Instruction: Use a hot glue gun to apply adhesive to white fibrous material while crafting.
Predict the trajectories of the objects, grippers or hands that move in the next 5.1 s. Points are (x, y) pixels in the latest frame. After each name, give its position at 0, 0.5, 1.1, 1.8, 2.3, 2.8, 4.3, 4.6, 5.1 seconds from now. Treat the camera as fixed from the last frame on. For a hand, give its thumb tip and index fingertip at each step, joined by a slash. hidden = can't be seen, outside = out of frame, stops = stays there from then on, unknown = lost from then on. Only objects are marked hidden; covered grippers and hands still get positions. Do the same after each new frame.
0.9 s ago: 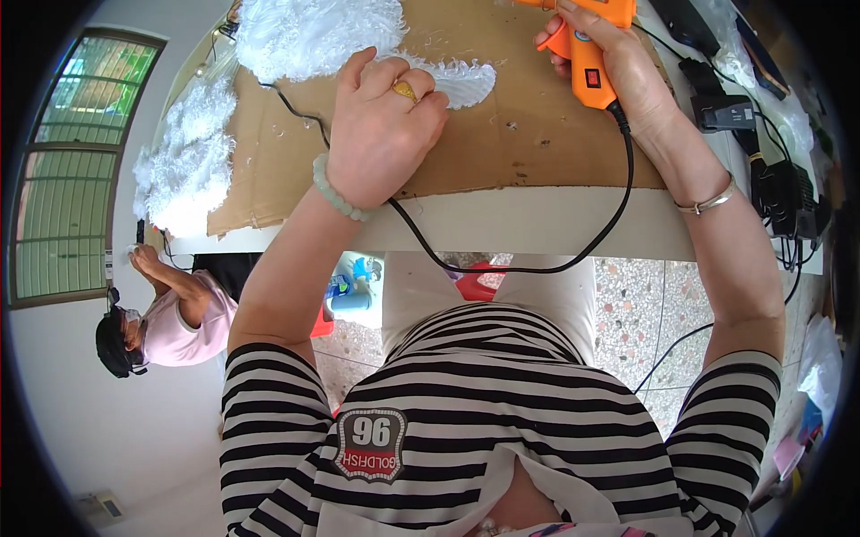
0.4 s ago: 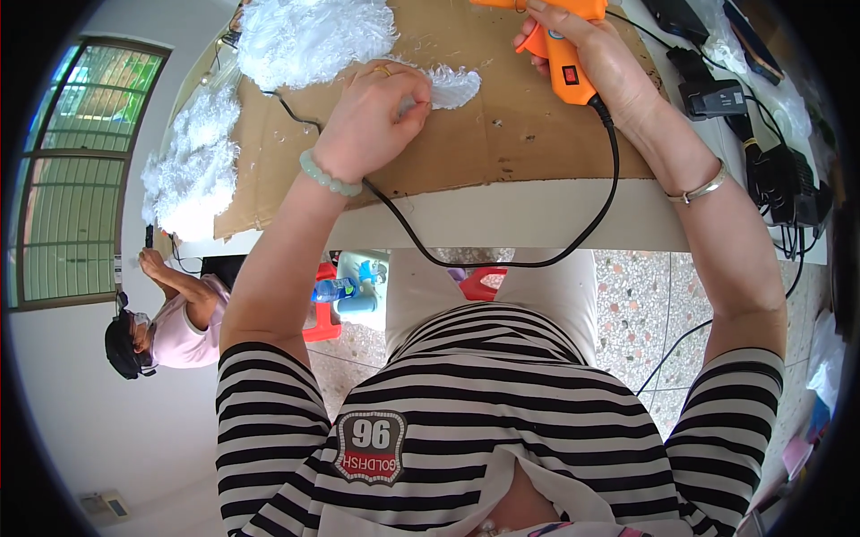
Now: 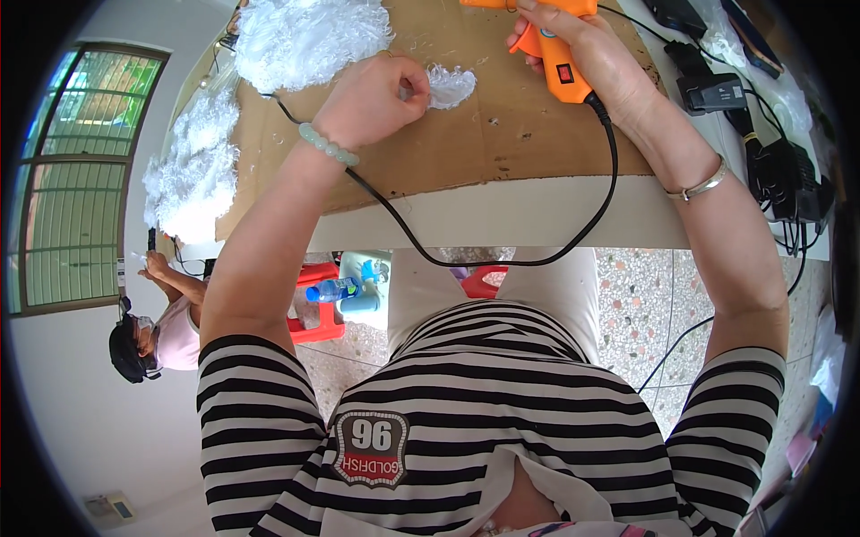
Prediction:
left hand: (420, 96)/(422, 82) (418, 88)/(412, 67) (423, 103)/(423, 98) (425, 94)/(428, 80) (444, 98)/(435, 89) (431, 93)/(429, 88) (445, 89)/(461, 81) (433, 94)/(453, 87) (392, 87)/(428, 69)
right hand: (523, 3)/(511, 18) (516, 1)/(509, 22) (513, 4)/(507, 21) (513, 3)/(506, 21) (510, 3)/(503, 18) (508, 2)/(500, 15) outside stops

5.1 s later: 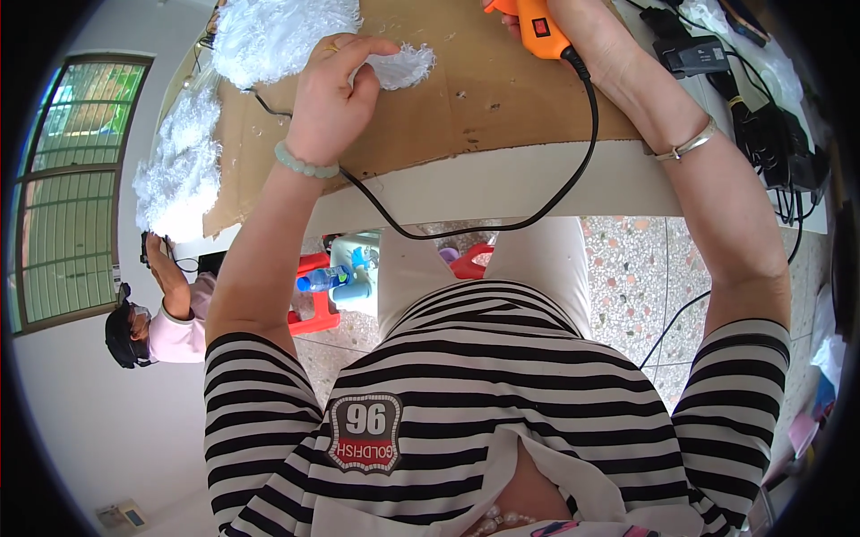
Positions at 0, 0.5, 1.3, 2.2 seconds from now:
orange hot glue gun: (533, 8) outside outside outside
white fibrous wing-shaped piece: (394, 67) (373, 72) (373, 72) (386, 66)
left hand: (358, 71)/(392, 50) (311, 47)/(310, 23) (299, 82)/(300, 85) (351, 85)/(364, 44)

